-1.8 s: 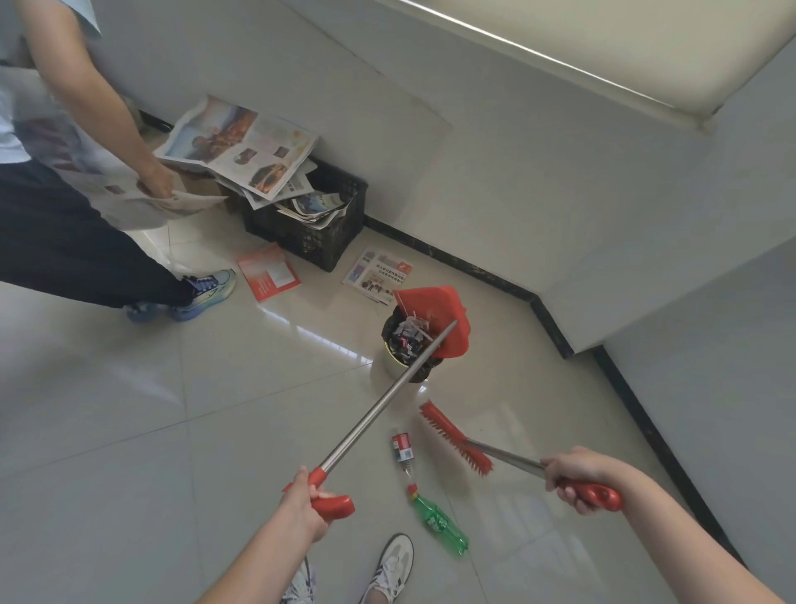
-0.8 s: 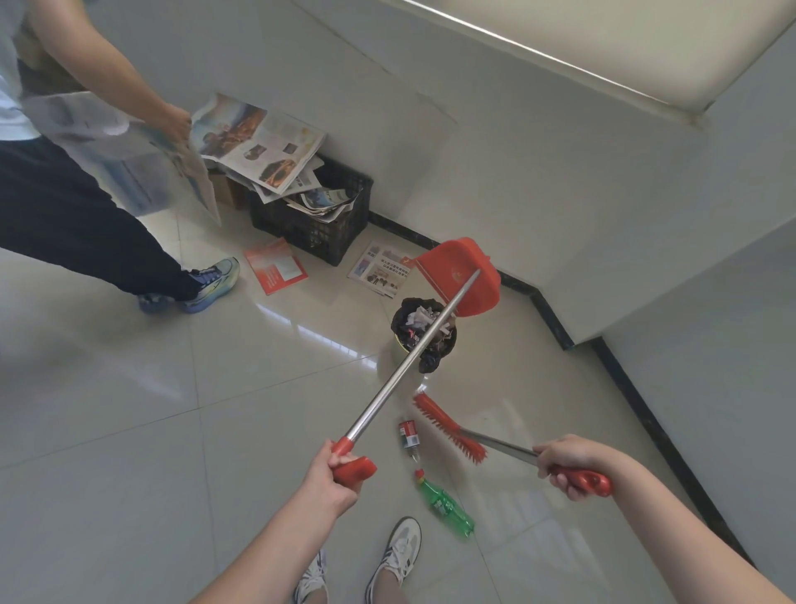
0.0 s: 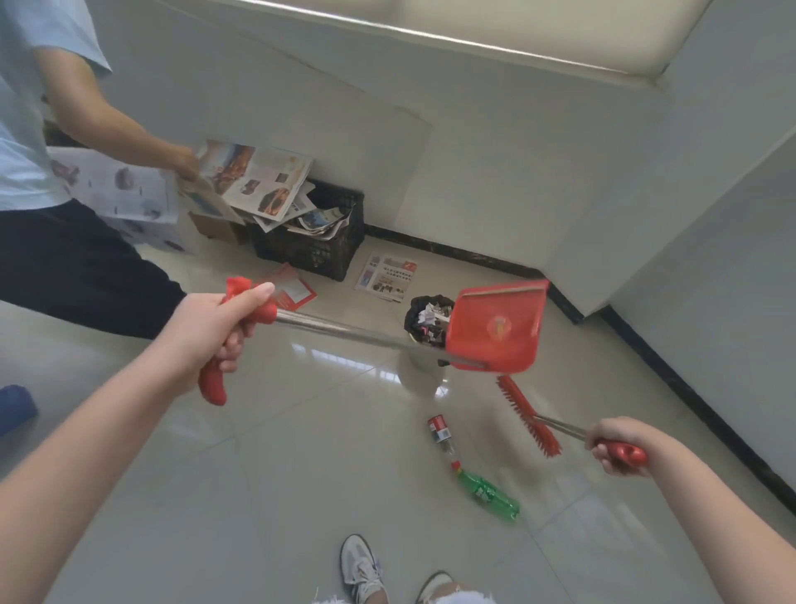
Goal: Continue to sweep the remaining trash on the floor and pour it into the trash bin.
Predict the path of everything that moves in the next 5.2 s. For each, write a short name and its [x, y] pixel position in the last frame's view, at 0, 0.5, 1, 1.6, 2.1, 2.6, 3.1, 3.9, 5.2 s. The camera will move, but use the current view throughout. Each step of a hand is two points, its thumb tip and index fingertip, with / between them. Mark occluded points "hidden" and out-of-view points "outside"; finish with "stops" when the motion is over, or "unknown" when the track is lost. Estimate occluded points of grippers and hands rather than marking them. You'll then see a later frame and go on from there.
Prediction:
red long-handled dustpan: [494, 329] [464, 425] [435, 398] [434, 388] [440, 388] [437, 392] [455, 404] [491, 312] [448, 275]
red broom with metal handle: [532, 417] [558, 428] [583, 494] [525, 451] [488, 398] [478, 414] [537, 441] [505, 425] [463, 404]
green plastic bottle: [489, 494] [489, 494] [489, 494] [489, 494] [443, 453] [436, 452] [464, 459] [488, 312] [441, 307]
clear bottle with red label: [444, 438] [444, 438] [444, 438] [444, 438] [453, 424] [436, 422] [452, 429] [469, 322] [445, 321]
left hand: [270, 283]/[254, 328] [400, 366]/[351, 365] [428, 369]/[400, 353] [444, 367]/[421, 350] [445, 378]/[428, 359] [439, 378]/[419, 360] [429, 350]/[397, 340] [360, 278]/[355, 303] [314, 417]/[322, 430]
right hand: [594, 455]/[594, 451] [612, 502]/[611, 496] [609, 541]/[611, 536] [535, 511]/[541, 503] [489, 468]/[497, 449] [495, 496]/[499, 482] [545, 523]/[543, 509] [553, 495]/[552, 486] [512, 458]/[515, 455]

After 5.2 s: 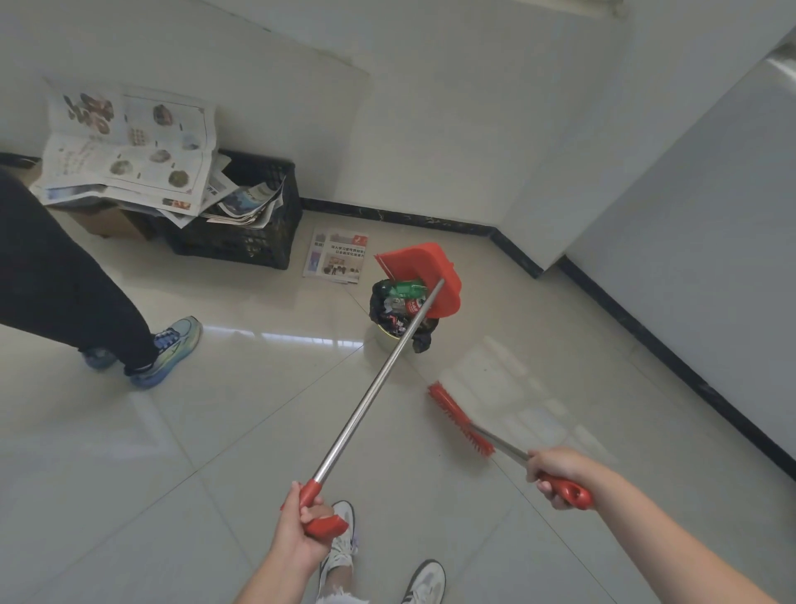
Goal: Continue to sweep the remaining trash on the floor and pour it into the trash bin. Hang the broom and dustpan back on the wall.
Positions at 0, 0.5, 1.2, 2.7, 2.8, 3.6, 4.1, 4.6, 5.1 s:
red long-handled dustpan: [428, 276] [454, 267] [470, 262] [581, 237] [638, 288] [652, 412] [623, 367] [597, 336] [588, 327]
red broom with metal handle: [466, 423] [451, 417] [468, 406] [521, 396] [556, 420] [707, 426] [678, 341] [649, 296] [651, 287]
green plastic bottle: [407, 291] [401, 314] stops
clear bottle with red label: [414, 308] [431, 313] stops
left hand: [297, 481]/[311, 500] [301, 491]/[314, 512] [280, 482]/[296, 513] [292, 312]/[296, 361] [353, 260]/[337, 309] [613, 426]/[602, 397] [624, 365]/[614, 352] [594, 324]/[608, 326] [586, 326]/[611, 327]
right hand: [535, 485]/[531, 472] [524, 481]/[516, 460] [532, 478]/[524, 461] [587, 464]/[580, 454] [609, 479]/[611, 474] [749, 499]/[761, 495] [712, 378]/[723, 374] [667, 311]/[669, 303] [665, 296]/[664, 288]

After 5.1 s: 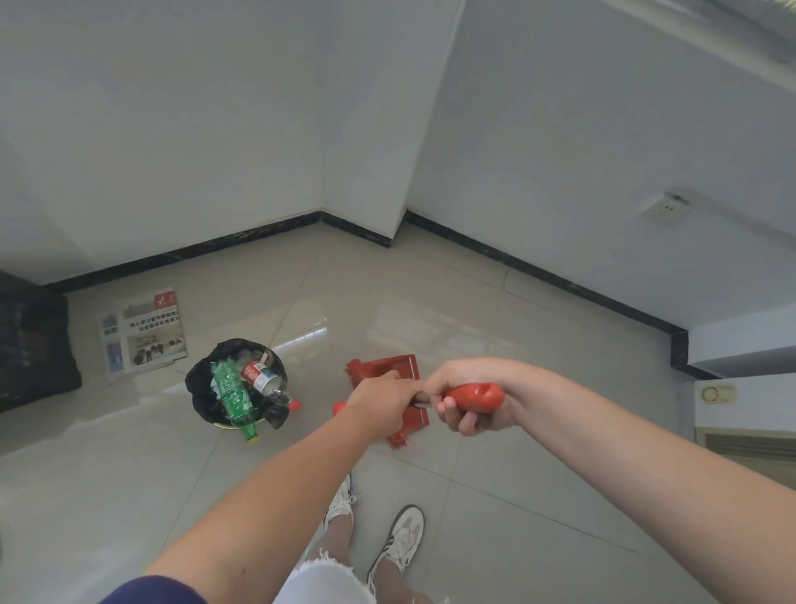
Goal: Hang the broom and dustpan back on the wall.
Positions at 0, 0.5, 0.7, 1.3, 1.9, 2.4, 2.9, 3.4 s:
red long-handled dustpan: [400, 405] [398, 417] [408, 414] [487, 356] [451, 167] [410, 91] [372, 108] [386, 124]
red broom with metal handle: [420, 401] [407, 377] [418, 379] [459, 274] [438, 55] outside [379, 7] [385, 16]
left hand: [399, 404]/[426, 392] [405, 391]/[397, 368] [412, 392]/[406, 372] [456, 253]/[438, 241] [448, 15]/[442, 14] outside outside/[394, 10] outside
right hand: [441, 405]/[433, 399] [420, 380]/[403, 369] [415, 399]/[404, 385] [468, 199]/[469, 187] outside outside outside outside

